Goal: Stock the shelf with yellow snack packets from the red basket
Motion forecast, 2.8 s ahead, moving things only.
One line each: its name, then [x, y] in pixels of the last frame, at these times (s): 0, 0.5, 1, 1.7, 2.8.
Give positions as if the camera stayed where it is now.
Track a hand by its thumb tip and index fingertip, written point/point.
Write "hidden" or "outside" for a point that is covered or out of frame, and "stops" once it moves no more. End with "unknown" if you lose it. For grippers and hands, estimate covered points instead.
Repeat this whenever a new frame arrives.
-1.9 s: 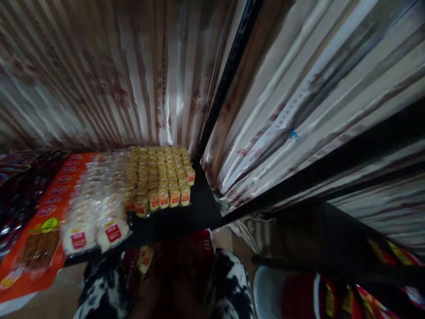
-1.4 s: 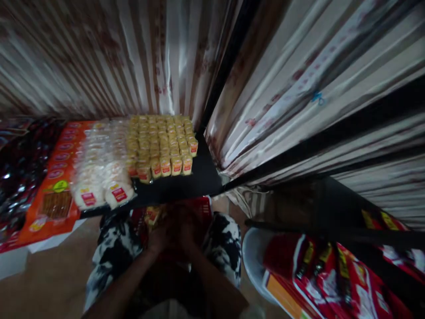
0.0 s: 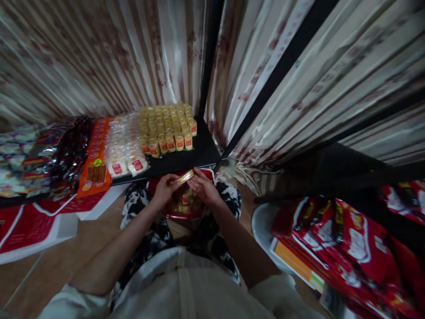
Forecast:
yellow snack packet with red label: [185, 177] [191, 166] [197, 140] [197, 127] [194, 126]
left hand: [181, 183]/[179, 179] [185, 171]/[183, 165] [193, 145]/[200, 137] [192, 140]/[196, 138] [181, 163]/[188, 155]
right hand: [195, 175]/[194, 169] [197, 167]/[197, 161] [200, 148]/[200, 140] [198, 132]/[198, 127] [196, 127]/[199, 123]

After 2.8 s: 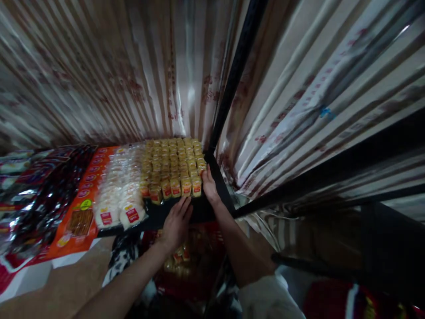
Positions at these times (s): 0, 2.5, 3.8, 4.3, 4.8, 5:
left hand: [184, 219]/[193, 207] [165, 211]/[158, 197] [166, 213]/[165, 197] [172, 214]/[175, 201] [169, 210]/[169, 194] [169, 209]/[170, 194]
right hand: [205, 171]/[207, 164] [142, 182]/[146, 169] [161, 207]/[161, 194] [156, 199]/[161, 188] [160, 178]/[161, 170] [162, 166]/[163, 163]

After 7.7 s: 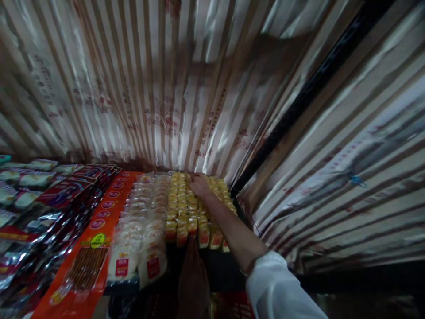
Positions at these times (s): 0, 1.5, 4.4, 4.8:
left hand: [197, 261]/[195, 239] [207, 264]/[211, 249] [205, 264]/[205, 243] [205, 265]/[207, 244]
right hand: [189, 176]/[188, 180] [210, 235]/[202, 226] [198, 178]/[195, 180] [232, 206]/[224, 200]

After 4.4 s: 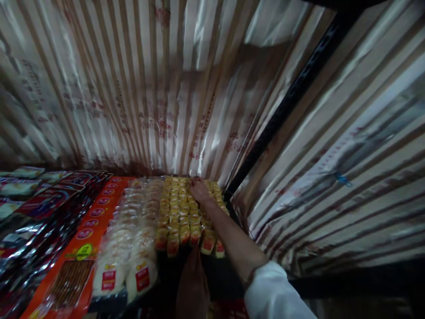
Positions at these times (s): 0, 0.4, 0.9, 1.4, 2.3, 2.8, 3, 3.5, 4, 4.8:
left hand: [197, 271]/[198, 249] [197, 272]/[199, 251] [208, 277]/[211, 259] [209, 276]/[211, 254] [208, 272]/[210, 252] [208, 275]/[212, 252] [208, 273]/[210, 255] [208, 273]/[213, 253] [208, 273]/[212, 251] [212, 273]/[215, 252]
right hand: [191, 182]/[188, 184] [223, 210]/[216, 204] [217, 270]/[210, 250] [217, 260]/[207, 244] [211, 224]/[204, 219] [210, 207]/[206, 209] [205, 206]/[201, 212] [203, 195]/[200, 201] [204, 187]/[200, 194] unknown

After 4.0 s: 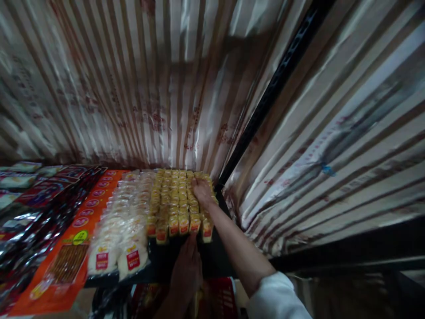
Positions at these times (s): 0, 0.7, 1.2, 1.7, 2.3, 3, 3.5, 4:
left hand: [194, 256]/[199, 237] [199, 256]/[201, 238] [205, 261]/[203, 247] [205, 260]/[203, 246] [192, 258]/[198, 239] [197, 254]/[205, 241] [201, 256]/[205, 238] [203, 256]/[205, 235]

